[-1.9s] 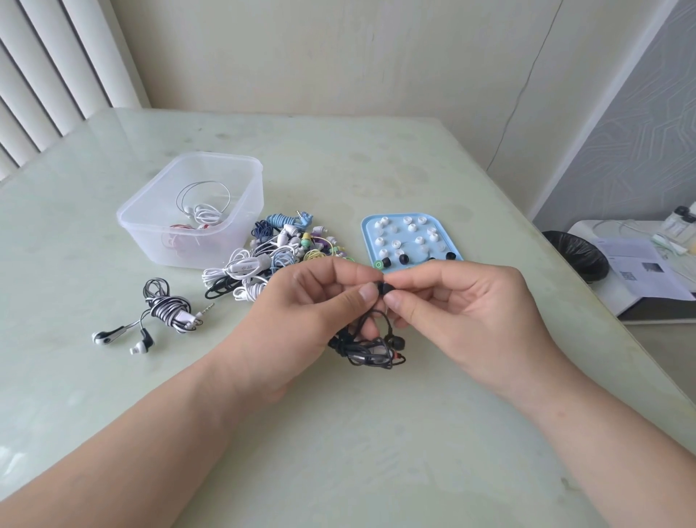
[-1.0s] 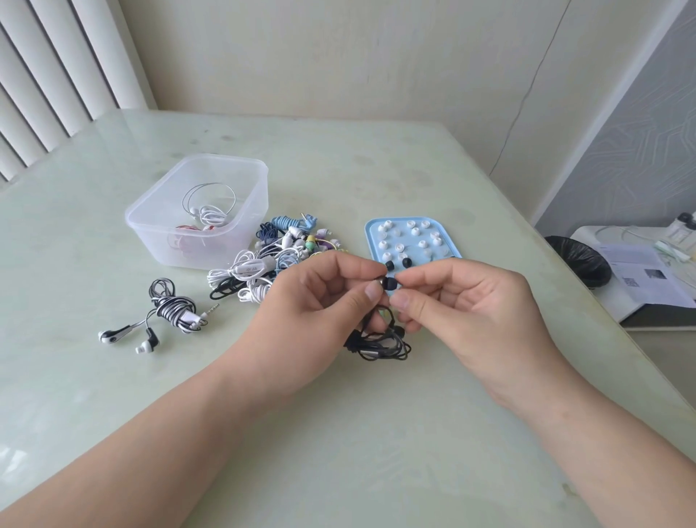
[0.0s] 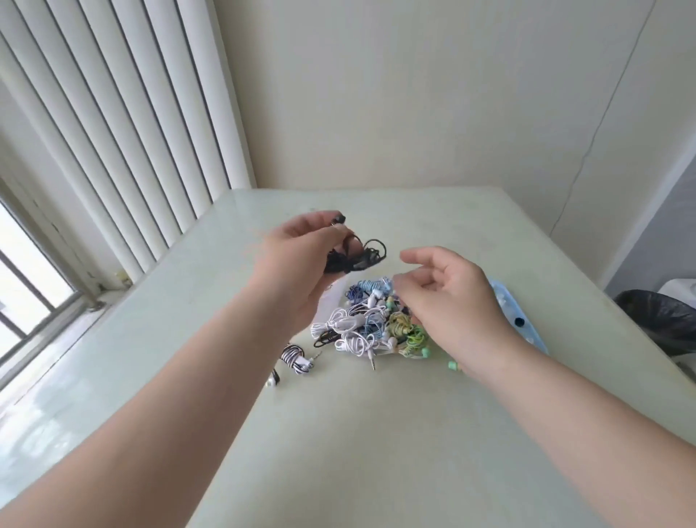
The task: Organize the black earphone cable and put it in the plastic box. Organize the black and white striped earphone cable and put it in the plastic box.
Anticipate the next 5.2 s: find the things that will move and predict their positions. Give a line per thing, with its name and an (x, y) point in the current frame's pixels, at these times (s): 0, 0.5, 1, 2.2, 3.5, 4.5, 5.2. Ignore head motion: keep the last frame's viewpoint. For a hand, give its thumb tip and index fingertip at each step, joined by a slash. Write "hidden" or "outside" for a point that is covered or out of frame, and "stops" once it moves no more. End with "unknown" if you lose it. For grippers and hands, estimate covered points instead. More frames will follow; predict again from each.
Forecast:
black earphones: (353, 256) (312, 281) stops
black and white striped earphones: (294, 358) (294, 358) (297, 358) (457, 410) (459, 403) (456, 400) (461, 404)
left hand: (344, 238)/(343, 224) (320, 245)/(322, 241) (289, 374)/(309, 348) (487, 358)/(469, 349) (471, 361)/(473, 357) (465, 356)/(470, 348) (467, 361)/(470, 354)
right hand: (396, 277)/(398, 256) (380, 286)/(381, 268) (372, 336)/(368, 345) (480, 367)/(478, 380) (489, 367)/(490, 375) (491, 367)/(487, 355) (494, 365)/(485, 345)

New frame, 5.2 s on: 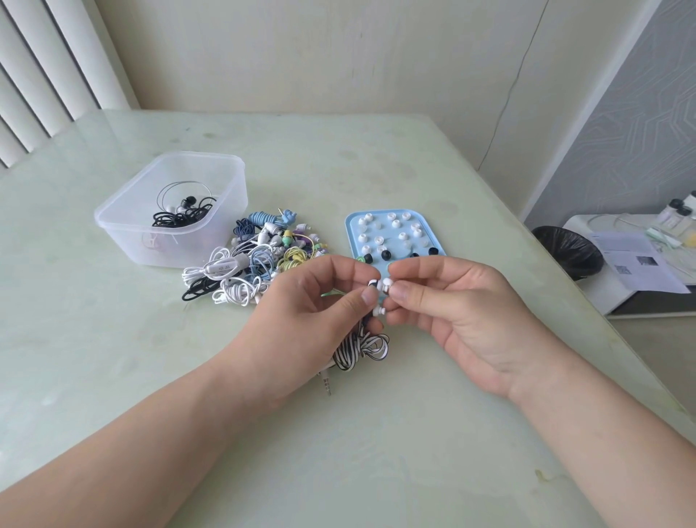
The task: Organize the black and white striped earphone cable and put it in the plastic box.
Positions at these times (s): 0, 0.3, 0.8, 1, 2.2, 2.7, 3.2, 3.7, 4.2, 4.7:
white silicone ear tip: (388, 285) (386, 284) (383, 283) (380, 283) (370, 279) (376, 278) (378, 280) (375, 279) stops
left hand: (368, 296)/(373, 289) (367, 294)/(372, 288) (365, 292)/(374, 288) (364, 293)/(372, 290) (364, 288)/(366, 284) (367, 291)/(370, 285) (367, 292)/(367, 283) (364, 284)/(366, 282) (368, 288)/(368, 278) (366, 285)/(364, 265)
right hand: (395, 297)/(387, 276) (392, 295)/(382, 283) (388, 299)/(382, 289) (385, 300)/(380, 291) (375, 297)/(372, 291) (385, 289)/(383, 278) (386, 289)/(376, 288) (385, 288)/(379, 273) (387, 284)/(381, 274) (431, 253)/(429, 258)

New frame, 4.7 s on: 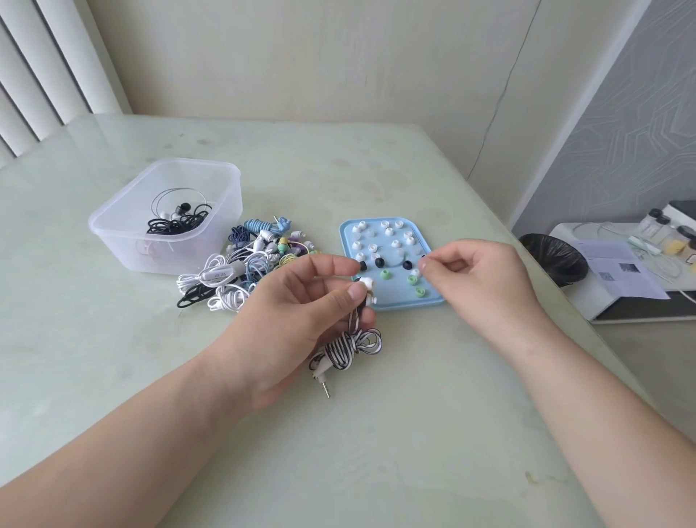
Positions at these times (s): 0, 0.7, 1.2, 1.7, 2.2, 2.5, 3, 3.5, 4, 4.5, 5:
white silicone ear tip: (368, 283) (369, 284) (367, 282) (369, 286) (366, 285) (364, 286) (360, 283) (363, 282) (362, 280) (367, 287) (344, 269)
white silicone ear tip: hidden hidden (389, 284) (383, 295) (380, 295) (375, 294) (369, 291) (374, 291) (372, 290) (374, 295) (356, 274)
left hand: (362, 293)/(359, 273) (365, 307)/(361, 274) (363, 307)/(361, 272) (365, 314)/(364, 281) (367, 308)/(364, 284) (365, 309)/(364, 288) (366, 308)/(359, 287) (367, 307)/(359, 283) (366, 306)/(357, 279) (363, 313)/(356, 286) (353, 290)/(357, 255)
right hand: (424, 261)/(422, 266) (424, 268)/(417, 273) (394, 293)/(393, 285) (389, 309)/(383, 297) (387, 311)/(381, 302) (379, 309)/(380, 300) (381, 300)/(375, 296) (383, 300)/(381, 296) (389, 290)/(382, 289) (380, 303)/(374, 305) (355, 347)/(359, 316)

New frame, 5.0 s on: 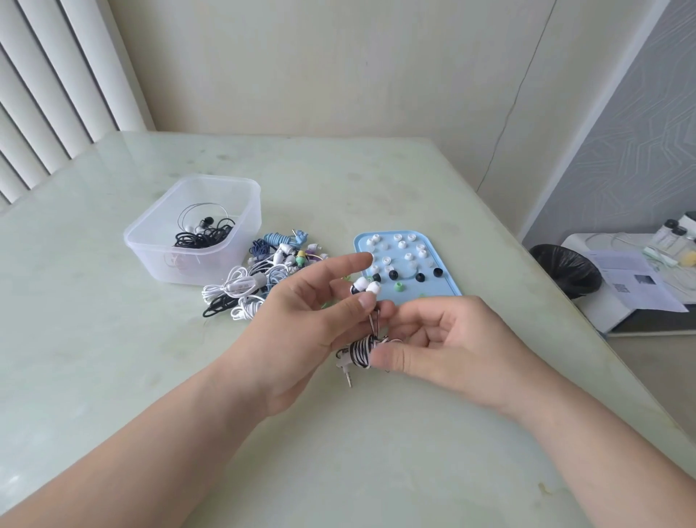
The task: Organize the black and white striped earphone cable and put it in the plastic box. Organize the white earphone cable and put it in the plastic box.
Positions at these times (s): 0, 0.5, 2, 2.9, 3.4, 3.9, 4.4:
black and white striped earphones: (364, 348) (375, 321) (214, 223) stops
white earphones: (247, 308) (247, 308) (281, 301) (331, 304) (388, 338) (380, 344) (367, 342)
left hand: (370, 303)/(374, 269) (366, 296)/(375, 281) (281, 315)/(288, 276) (366, 265)/(364, 283) (395, 288)/(411, 299) (393, 306)/(400, 305) (389, 299)/(393, 290)
right hand: (373, 358)/(375, 327) (390, 309)/(389, 316) (337, 263)/(333, 270) (379, 288)/(361, 269) (406, 297)/(400, 298) (406, 322)/(399, 313) (460, 283)/(452, 283)

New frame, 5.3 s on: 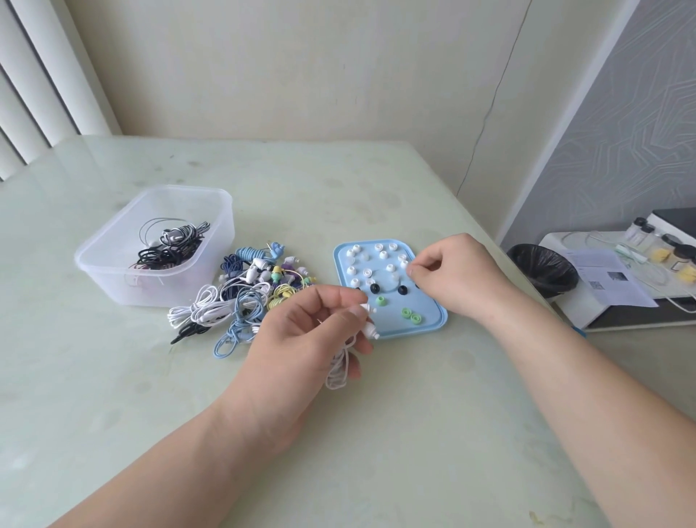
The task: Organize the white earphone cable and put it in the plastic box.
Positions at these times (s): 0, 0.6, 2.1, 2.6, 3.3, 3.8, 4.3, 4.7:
white silicone ear tip: hidden (380, 301) (378, 307) (369, 298) (356, 285) (349, 300) (327, 316) (324, 315)
white silicone ear tip: hidden hidden hidden hidden (380, 256) (381, 309) (381, 310) (375, 307)
left hand: (364, 316)/(365, 314) (357, 311)/(362, 305) (361, 309)/(361, 312) (373, 326)/(366, 294) (365, 315)/(354, 287) (374, 321)/(357, 290) (368, 320)/(357, 294) (364, 314)/(355, 294)
right hand: (415, 269)/(416, 281) (388, 312)/(383, 299) (388, 320)/(388, 309) (412, 283)/(409, 280) (386, 261)/(386, 257) (392, 319)/(378, 307) (392, 322)/(379, 312) (387, 328)/(376, 311)

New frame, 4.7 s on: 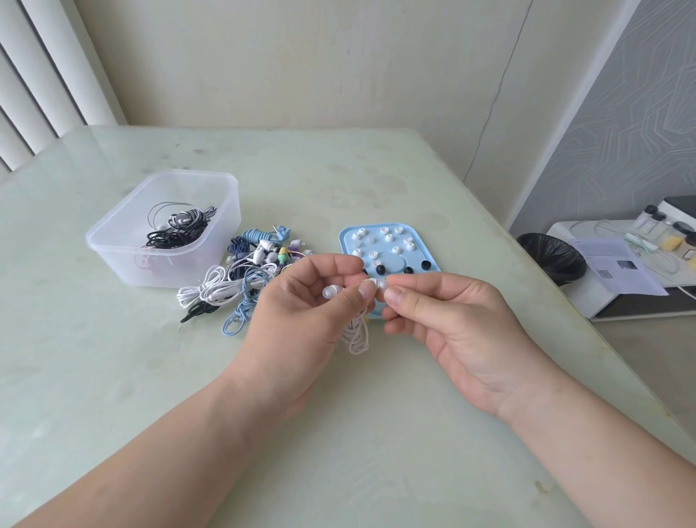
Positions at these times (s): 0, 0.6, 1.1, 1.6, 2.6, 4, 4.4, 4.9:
white earphones: (356, 333) (359, 337) (358, 317) (373, 305) (178, 187) hidden hidden (190, 205)
white earphones: (217, 285) (217, 285) (217, 285) (217, 285) (217, 285) (242, 252) (252, 131) (334, 282)
left hand: (371, 290)/(361, 271) (380, 293)/(366, 273) (349, 268)/(359, 246) (351, 276)/(357, 267) (188, 169)/(180, 192) (227, 259)/(233, 251) (236, 180)/(239, 165) (385, 261)/(373, 285)
right hand: (393, 303)/(382, 288) (394, 295)/(385, 290) (375, 309)/(368, 290) (386, 294)/(374, 279) (243, 199)/(244, 222) (313, 253)/(311, 264) (341, 265)/(333, 265) (387, 288)/(376, 258)

